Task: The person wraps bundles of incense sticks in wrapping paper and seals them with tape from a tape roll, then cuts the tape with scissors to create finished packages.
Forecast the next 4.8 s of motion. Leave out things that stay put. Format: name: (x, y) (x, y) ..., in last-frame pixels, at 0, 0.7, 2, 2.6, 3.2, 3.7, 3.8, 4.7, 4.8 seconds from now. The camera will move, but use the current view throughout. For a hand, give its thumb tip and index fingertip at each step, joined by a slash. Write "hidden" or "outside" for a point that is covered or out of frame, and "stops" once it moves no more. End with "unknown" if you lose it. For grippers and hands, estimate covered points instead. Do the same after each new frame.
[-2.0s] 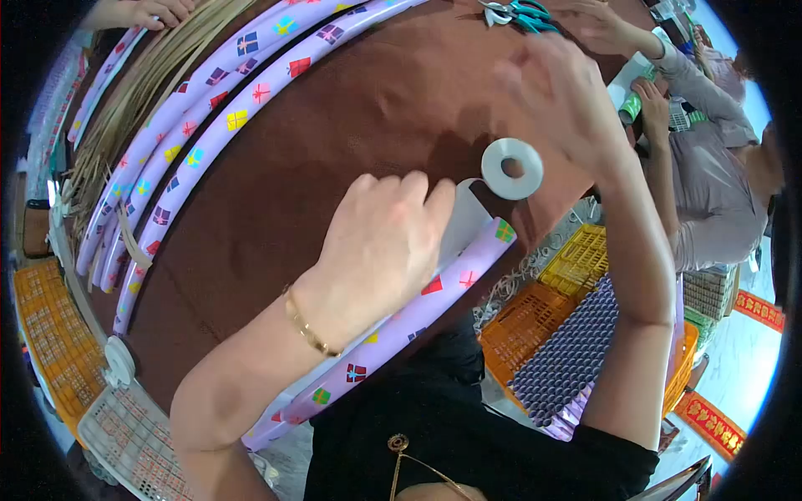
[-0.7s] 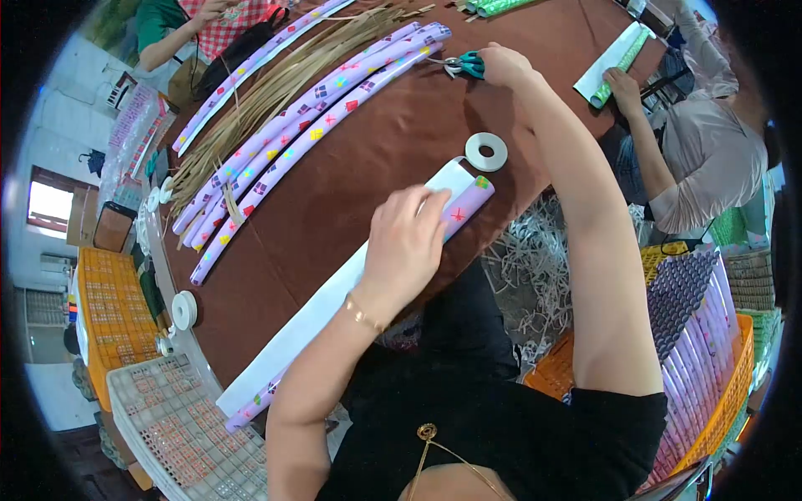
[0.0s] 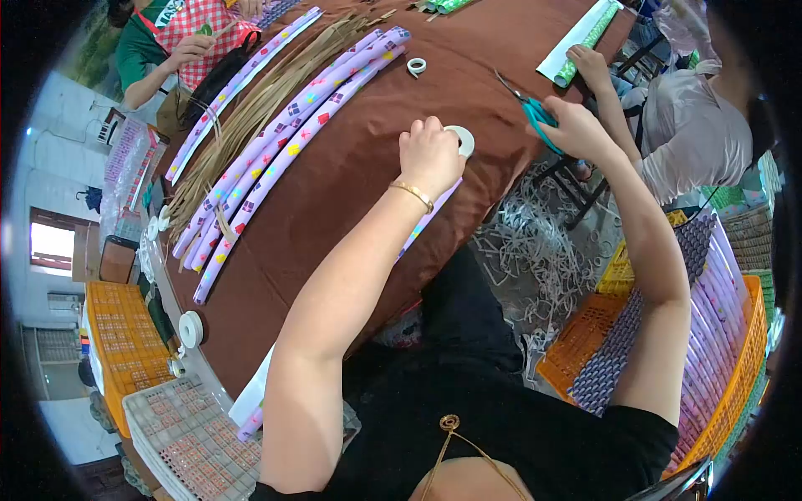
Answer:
purple patterned wrapping paper roll: (403, 248) (403, 248) (403, 248) (403, 248) (376, 288) (326, 313) (331, 333) (328, 325) (324, 326)
white tape roll: (460, 142) (438, 108) (408, 86) (432, 117) (432, 98) stops
teal-handled scissors: (529, 108) (487, 171) (478, 141) (478, 74) stops
left hand: (456, 155)/(449, 147) (427, 103)/(437, 107) (405, 93)/(405, 91) (425, 117)/(417, 109) (410, 84)/(398, 71) (384, 295)/(363, 258) (354, 334)/(332, 309) (300, 375)/(269, 356) (288, 375)/(253, 359)
right hand: (529, 128)/(548, 118) (495, 202)/(517, 170) (483, 157)/(495, 142) (440, 112)/(428, 103) (418, 232)/(399, 216) (414, 243)/(391, 231) (419, 230)/(387, 220) (444, 208)/(412, 189) (429, 218)/(406, 191)

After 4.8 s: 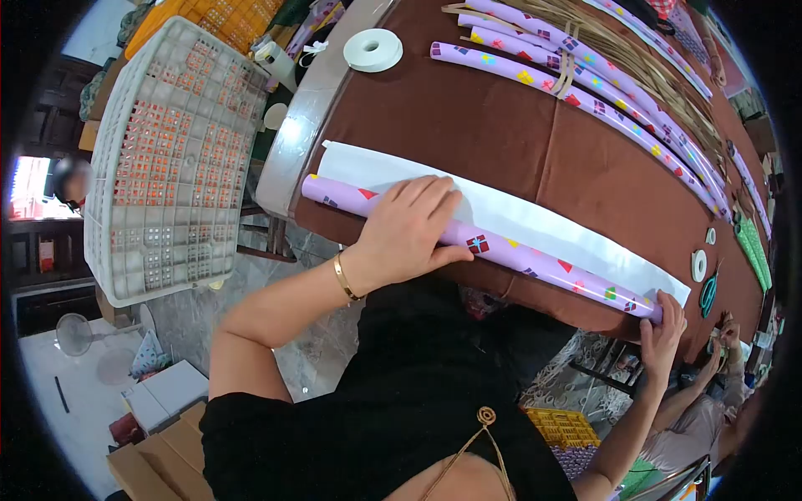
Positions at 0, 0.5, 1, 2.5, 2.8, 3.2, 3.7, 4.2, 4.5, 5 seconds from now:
purple patterned wrapping paper roll: (508, 245) (479, 238) (462, 231) (524, 263) (532, 261) (552, 274) (570, 279) (578, 283) (582, 284) (510, 251)
left hand: (466, 255)/(458, 193) (428, 229)/(408, 175) (324, 156)/(318, 133) (412, 217)/(407, 171) (415, 222)/(404, 168) (417, 219)/(406, 167) (417, 220)/(402, 167) (413, 220)/(397, 166) (414, 220)/(398, 166) (410, 228)/(401, 173)
right hand: (648, 320)/(663, 293) (639, 316)/(660, 290) (640, 316)/(660, 289) (602, 279)/(630, 240) (533, 261)/(561, 217) (588, 277)/(610, 242) (643, 296)/(657, 273) (671, 308)/(679, 289) (681, 308)/(686, 295) (692, 315)/(691, 310)

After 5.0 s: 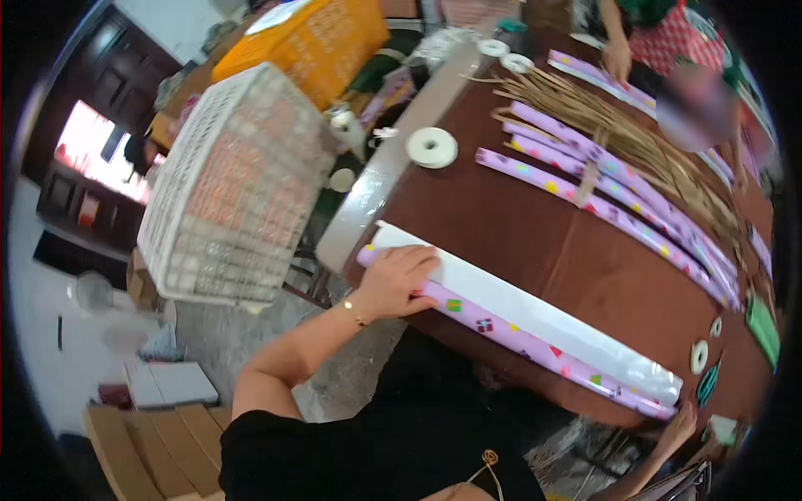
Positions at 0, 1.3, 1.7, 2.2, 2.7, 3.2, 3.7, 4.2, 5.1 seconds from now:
purple patterned wrapping paper roll: (516, 336) (592, 358) (580, 368) (602, 370) (599, 358) (593, 360) (583, 349) stops
left hand: (436, 304)/(437, 260) (419, 291)/(424, 276) (478, 339)/(492, 313) (510, 342)/(531, 318) (488, 315)/(499, 286) (467, 296)/(461, 237) (471, 249)/(462, 203) (468, 244)/(460, 203) (468, 241)/(462, 206)
right hand: (687, 404)/(689, 400) (638, 378)/(643, 383) (619, 406)/(641, 394) (701, 352)/(715, 361) (609, 260)/(616, 244) (504, 229)/(506, 218) (489, 244)/(483, 229) (490, 244)/(489, 238) (484, 246)/(483, 241)

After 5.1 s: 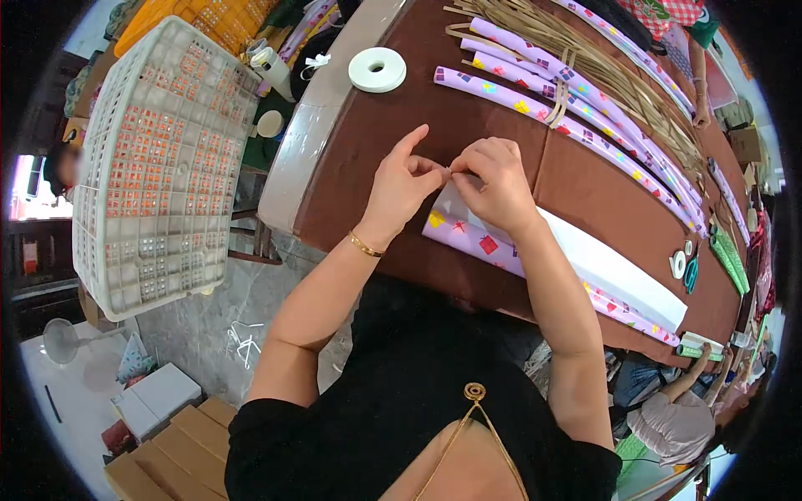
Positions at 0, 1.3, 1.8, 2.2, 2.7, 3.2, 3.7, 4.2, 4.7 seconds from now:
left hand: (441, 173)/(425, 132) (442, 176)/(415, 126) (447, 178)/(413, 119) (441, 174)/(412, 119) (441, 172)/(414, 120) (441, 170)/(418, 121) (439, 166)/(421, 120) (435, 162)/(433, 116) (438, 159)/(441, 161)
right hand: (461, 177)/(460, 172) (462, 176)/(463, 172) (461, 174)/(466, 171) (481, 164)/(482, 164) (461, 176)/(460, 161) (472, 169)/(476, 158) (481, 161)/(478, 153) (470, 169)/(472, 169) (471, 170)/(473, 169)

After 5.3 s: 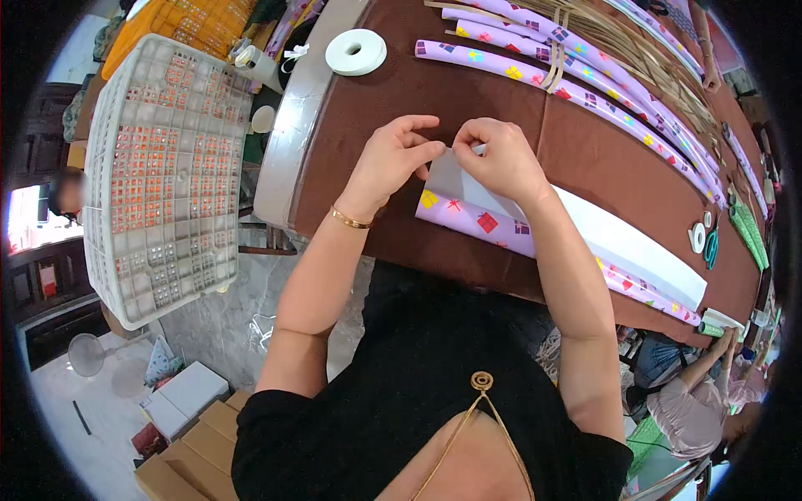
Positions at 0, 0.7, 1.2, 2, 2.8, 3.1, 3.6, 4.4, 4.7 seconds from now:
left hand: (440, 146)/(438, 126) (432, 137)/(424, 111) (439, 142)/(419, 107) (437, 154)/(421, 106) (434, 157)/(434, 151) (435, 152)/(433, 130) (439, 158)/(434, 155) (425, 144)/(421, 138) (438, 158)/(435, 153)

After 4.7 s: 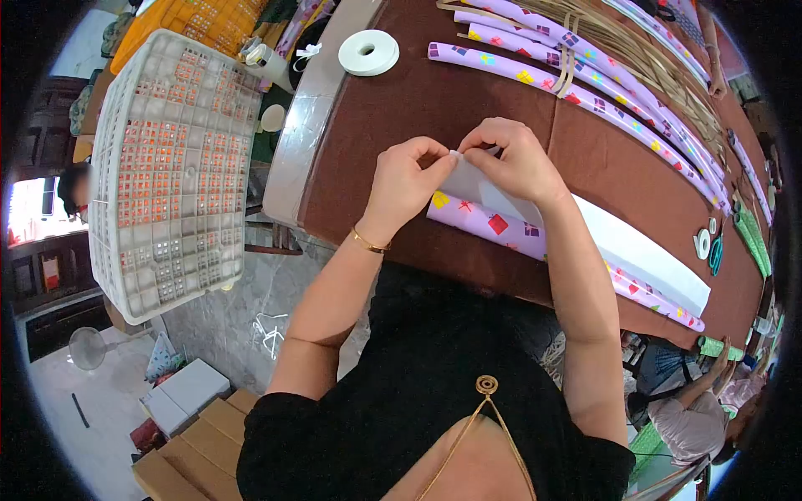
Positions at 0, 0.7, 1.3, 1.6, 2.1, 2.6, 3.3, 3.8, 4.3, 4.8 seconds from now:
purple patterned wrapping paper roll: (601, 259) (610, 266) (585, 256) (584, 257) (589, 260) (582, 256) (570, 255) stops
teal-handled scissors: (717, 250) (717, 250) (717, 250) (717, 250) (717, 250) (717, 250) (729, 221) (533, 201) (515, 192) (534, 183)
thin white tape backing strip: hidden (486, 154) (469, 140) (469, 140) (469, 140) (469, 140) (473, 150) (476, 144) (480, 143) (422, 109)
left hand: (450, 159)/(447, 155) (496, 219)/(492, 197) (506, 229)/(500, 200) (505, 228)/(500, 202) (490, 222)/(492, 197) (454, 192)/(462, 172) (471, 139)/(469, 135) (464, 139)/(462, 135) (468, 139)/(465, 136) (401, 107)/(400, 108)
right hand: (472, 153)/(466, 148) (491, 136)/(488, 132) (597, 190)/(599, 181) (637, 202)/(637, 193) (659, 217)/(661, 209) (719, 256)/(719, 258) (722, 222)/(720, 215) (539, 234)/(574, 217) (522, 227)/(560, 203) (540, 214)/(569, 210)

